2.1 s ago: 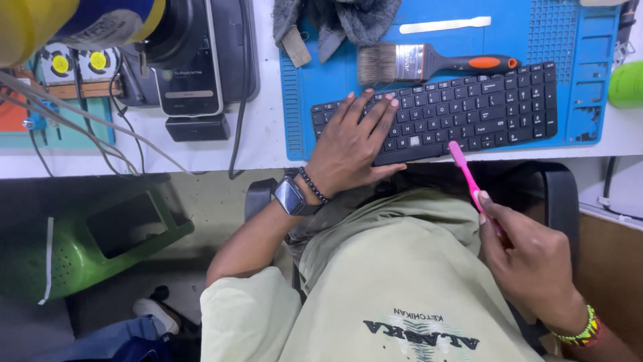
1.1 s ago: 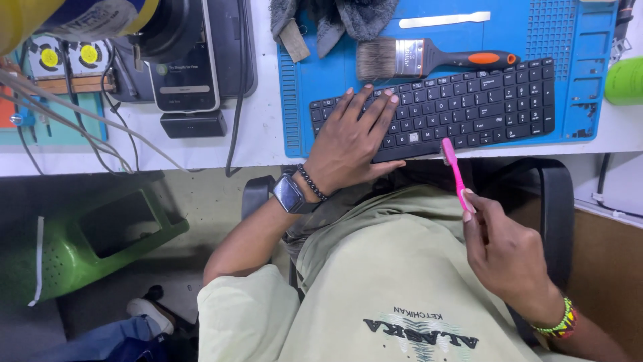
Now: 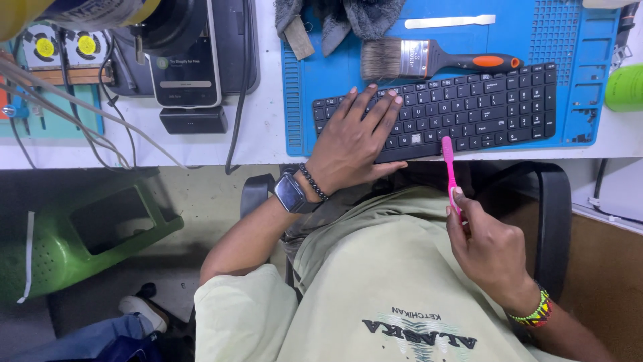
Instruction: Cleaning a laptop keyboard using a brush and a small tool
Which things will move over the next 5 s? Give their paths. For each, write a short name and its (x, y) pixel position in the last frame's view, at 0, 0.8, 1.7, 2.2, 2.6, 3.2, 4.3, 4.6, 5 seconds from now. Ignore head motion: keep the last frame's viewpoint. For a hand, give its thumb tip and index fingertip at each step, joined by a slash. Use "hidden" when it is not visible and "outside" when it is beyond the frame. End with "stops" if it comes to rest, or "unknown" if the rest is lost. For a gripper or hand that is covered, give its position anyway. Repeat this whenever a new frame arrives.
pink toothbrush: (452, 181) (451, 177) (453, 180) (492, 179) (509, 180) (508, 175) (500, 178) (508, 175) (535, 170)
right hand: (452, 213)/(456, 197) (452, 207)/(453, 204) (455, 212)/(457, 208) (497, 214)/(498, 192) (522, 207)/(520, 196) (522, 202)/(519, 197) (515, 205)/(512, 201) (524, 201)/(518, 194) (551, 199)/(550, 191)

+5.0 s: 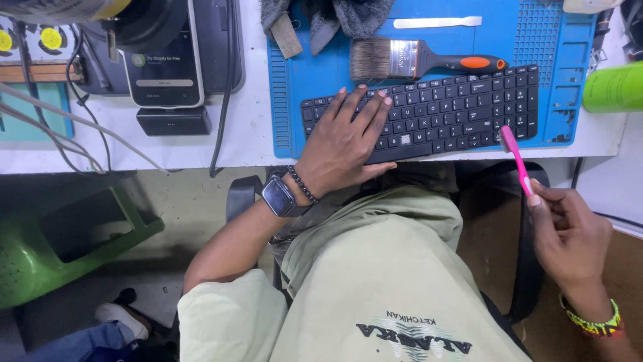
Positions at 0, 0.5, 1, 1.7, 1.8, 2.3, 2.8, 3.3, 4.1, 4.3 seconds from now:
pink toothbrush: (521, 169) (494, 177) (488, 173) (487, 173) (485, 174) (495, 168) (473, 183) (473, 173) (465, 181) (487, 165)
right hand: (537, 197)/(536, 190) (497, 202)/(500, 201) (490, 197)/(491, 201) (489, 198)/(491, 200) (486, 198)/(487, 201) (500, 201)/(506, 184) (476, 214)/(480, 185) (477, 200)/(481, 175) (472, 207)/(475, 181) (494, 191)/(498, 164)

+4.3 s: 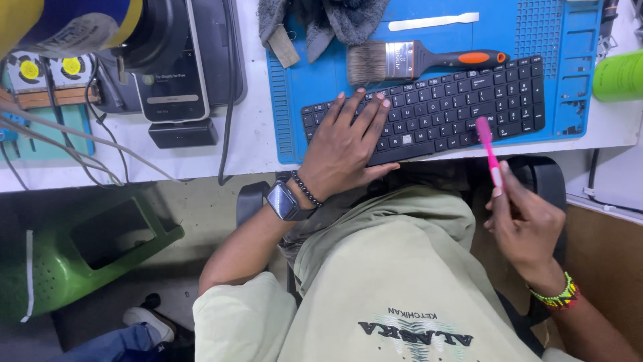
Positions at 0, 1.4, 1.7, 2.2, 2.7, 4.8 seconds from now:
pink toothbrush: (493, 163) (491, 180) (507, 172) (498, 173) (481, 176) hidden
right hand: (502, 189)/(504, 161) (501, 210)/(505, 185) (513, 203)/(517, 179) (505, 201)/(507, 179) (488, 207)/(488, 190) unknown

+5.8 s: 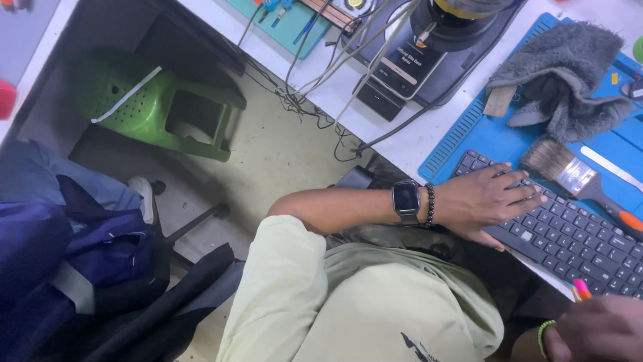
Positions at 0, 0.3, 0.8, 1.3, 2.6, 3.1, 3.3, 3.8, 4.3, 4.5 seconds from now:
pink toothbrush: hidden (488, 241) (452, 125) (446, 90) hidden hidden hidden (594, 189) outside (635, 301)
left hand: (502, 252)/(543, 198) (505, 251)/(527, 211) (507, 250)/(513, 209) (506, 251)/(533, 204) (522, 230)/(520, 200) unknown

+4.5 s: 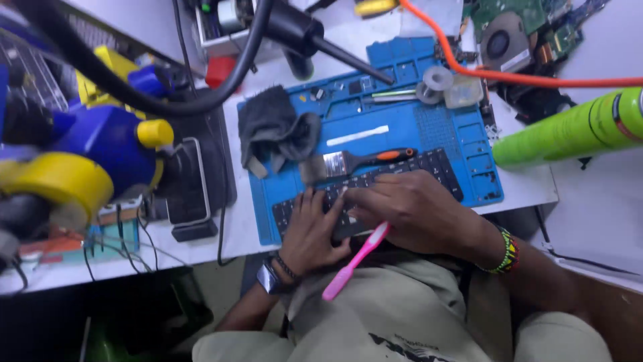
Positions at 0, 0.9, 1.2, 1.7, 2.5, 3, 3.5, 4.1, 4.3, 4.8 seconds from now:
pink toothbrush: (360, 256) (427, 217) (438, 219) (441, 225) (400, 240) (424, 228) (429, 227) (470, 211) (483, 206) (472, 204)
left hand: (345, 245)/(343, 195) (350, 235)/(336, 185) (353, 232)/(337, 197) (352, 268)/(367, 257) (351, 266)/(363, 259) (323, 241)/(330, 228) (312, 234)/(309, 222) (276, 219)/(267, 205) (277, 218)/(272, 206) (267, 225)/(269, 209)
right hand: (358, 211)/(352, 201) (429, 234)/(433, 222) (447, 244)/(447, 222) (443, 231)/(446, 227) (397, 244)/(403, 238) (419, 233)/(423, 231) (428, 232)/(428, 230) (492, 211)/(486, 206) (469, 205)/(477, 187) (457, 207)/(465, 188)

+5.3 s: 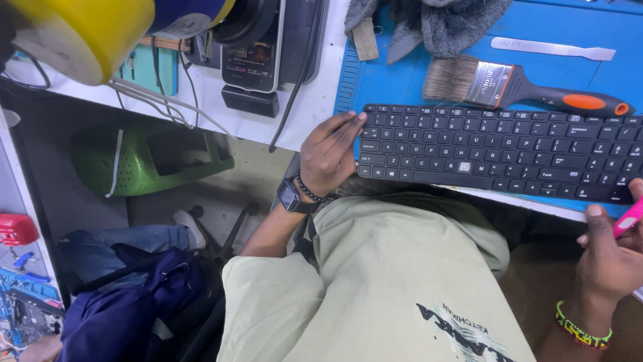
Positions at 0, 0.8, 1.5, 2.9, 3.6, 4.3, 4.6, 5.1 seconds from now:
pink toothbrush: (629, 218) (633, 215) outside (594, 208) (599, 210) (607, 206) (592, 209) (558, 200)
left hand: (353, 128)/(363, 116) (341, 143)/(366, 122) (356, 132)/(369, 114) (476, 190)/(498, 131) (469, 191)/(487, 134) (471, 192)/(491, 134) (469, 192)/(487, 134) (471, 191)/(494, 134)
right hand: (596, 205)/(633, 189) (589, 205)/(637, 184) (613, 211)/outside (583, 234)/(594, 216) (592, 247)/(606, 220) (599, 241)/(615, 215) (574, 246)/(593, 224) (545, 229)/(556, 217)

